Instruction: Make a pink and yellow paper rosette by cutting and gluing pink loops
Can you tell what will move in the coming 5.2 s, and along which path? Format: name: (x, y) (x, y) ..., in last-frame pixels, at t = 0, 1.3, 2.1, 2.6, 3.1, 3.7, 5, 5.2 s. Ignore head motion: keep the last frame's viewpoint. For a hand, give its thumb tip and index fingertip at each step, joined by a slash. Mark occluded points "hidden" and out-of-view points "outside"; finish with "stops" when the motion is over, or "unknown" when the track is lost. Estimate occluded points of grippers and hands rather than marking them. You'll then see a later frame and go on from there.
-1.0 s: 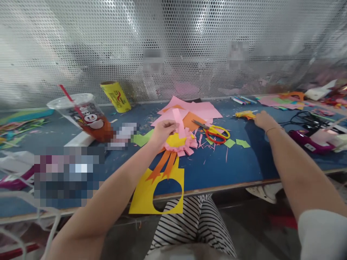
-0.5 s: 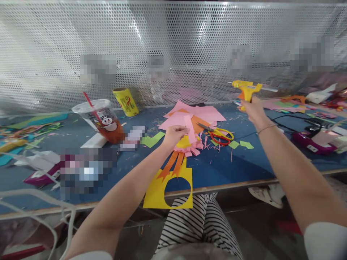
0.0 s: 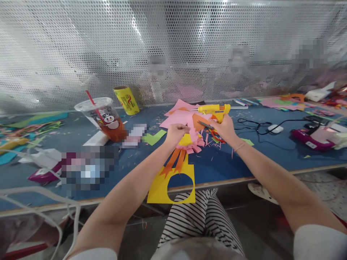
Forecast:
yellow hot glue gun: (216, 111) (208, 122) (227, 122) (231, 127) stops
small pink paper strip: (191, 127) (186, 127) (182, 119) (192, 127) (194, 126) (196, 127) (198, 128) (198, 130)
left hand: (190, 129)/(189, 131) (183, 123)/(183, 124) (184, 122)/(181, 122) (193, 130)/(189, 131) (196, 131)/(194, 130) (197, 131)/(198, 131) (200, 131)/(198, 135) (199, 133)/(199, 136)
right hand: (211, 120)/(214, 117) (211, 128)/(214, 124) (225, 122)/(232, 117) (200, 134)/(198, 128) (199, 132)/(199, 133) (198, 129)/(200, 131) (200, 129)/(204, 128) (200, 130)/(203, 126)

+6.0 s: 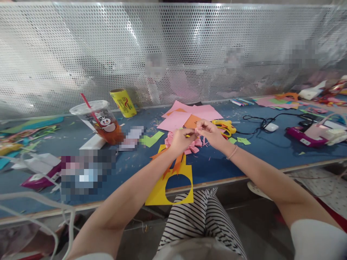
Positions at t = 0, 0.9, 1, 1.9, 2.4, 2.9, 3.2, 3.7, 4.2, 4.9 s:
small pink paper strip: (196, 131) (197, 130) (197, 130) (194, 125) (188, 120) (185, 120) (185, 120) stops
left hand: (198, 135)/(199, 138) (198, 134)/(197, 138) (199, 135)/(198, 138) (195, 128)/(190, 128) (188, 124)/(184, 125) (185, 122)/(181, 125) stops
right hand: (197, 130)/(200, 129) (199, 129)/(201, 128) (200, 129)/(201, 128) (202, 127)/(202, 122) (202, 124)/(205, 124) (229, 112)/(229, 114) (232, 114)/(232, 119) (227, 114)/(227, 115) (224, 117)/(225, 116) (242, 118)/(242, 114)

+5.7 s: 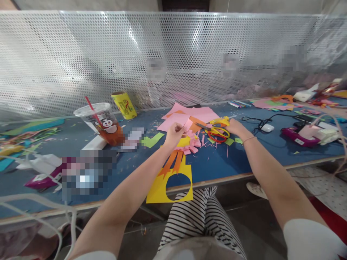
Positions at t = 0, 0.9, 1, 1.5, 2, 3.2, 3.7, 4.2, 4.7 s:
yellow hot glue gun: hidden (209, 115) (209, 115) (209, 116) (209, 114) (235, 124) stops
small pink paper strip: (188, 125) (189, 128) (189, 128) (187, 126) (188, 128) (183, 121) (205, 114) (205, 116) (209, 114)
pink and yellow paper rosette: (183, 142) (183, 142) (183, 142) (183, 142) (183, 142) (183, 142) (182, 141) (185, 139) (190, 135)
left hand: (187, 127)/(183, 129) (186, 131)/(183, 131) (186, 130)/(183, 131) (184, 129)/(182, 130) (186, 130)/(183, 131) (184, 125)/(181, 127) (178, 139)/(172, 134) (179, 131)/(174, 123) (184, 128)/(177, 118)

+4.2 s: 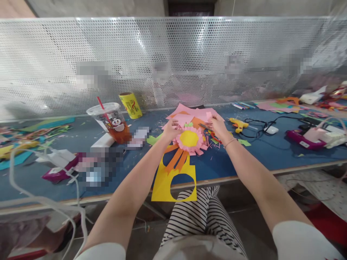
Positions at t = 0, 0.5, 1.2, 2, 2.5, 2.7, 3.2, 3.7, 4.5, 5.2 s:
small pink paper strip: (209, 116) (213, 115) (219, 113) (221, 111) (220, 109) (221, 105) (207, 112) (199, 119) hidden hidden
pink and yellow paper rosette: (189, 139) (193, 135) (198, 130) (198, 131) (199, 131) (192, 124) (187, 117) (187, 119) (194, 126) (195, 127)
left hand: (183, 131)/(178, 123) (188, 128)/(182, 118) (189, 130)/(186, 123) (189, 125)/(187, 126) (191, 131)/(185, 125) (184, 127)/(181, 123) (182, 127)/(184, 127) (178, 125)/(182, 125) (186, 127)/(181, 122) (187, 128)/(182, 122)

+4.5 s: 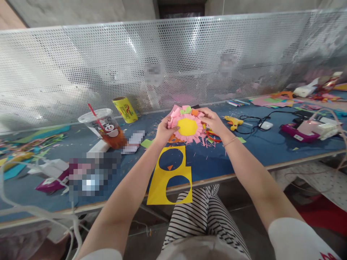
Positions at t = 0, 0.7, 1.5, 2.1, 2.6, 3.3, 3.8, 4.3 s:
pink and yellow paper rosette: (188, 127) (189, 128) (190, 129) (190, 128) (178, 114) (175, 116) (167, 109) (180, 119)
left hand: (180, 128)/(174, 124) (181, 129)/(176, 124) (183, 130)/(177, 127) (183, 129)/(178, 124) (171, 121)/(168, 119) (169, 121)/(164, 120) (163, 118)/(160, 117) (172, 124)/(166, 121)
right hand: (199, 118)/(195, 111) (200, 118)/(196, 112) (196, 123)/(196, 113) (199, 119)/(198, 111) (204, 111)/(196, 116) (204, 115)/(205, 116) (201, 127)/(202, 127) (195, 124)/(194, 120)

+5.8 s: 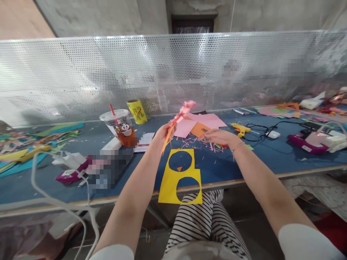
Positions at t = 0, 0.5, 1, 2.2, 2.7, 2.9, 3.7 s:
pink and yellow paper rosette: (179, 118) (189, 150) stops
red and yellow scissors: (217, 141) (217, 141) (218, 136) (217, 136) (216, 135) (216, 135) (212, 119)
pink paper sheet: (184, 128) (184, 128) (184, 128) hidden (182, 127) (179, 125) (164, 117)
left hand: (173, 123)/(174, 123) (181, 135)/(177, 134) unknown
right hand: (205, 134)/(203, 138) (216, 136)/(217, 134) (217, 141)/(219, 138) (218, 141)/(217, 137) (218, 141)/(218, 138) (217, 141)/(217, 138) (213, 124)/(213, 122)

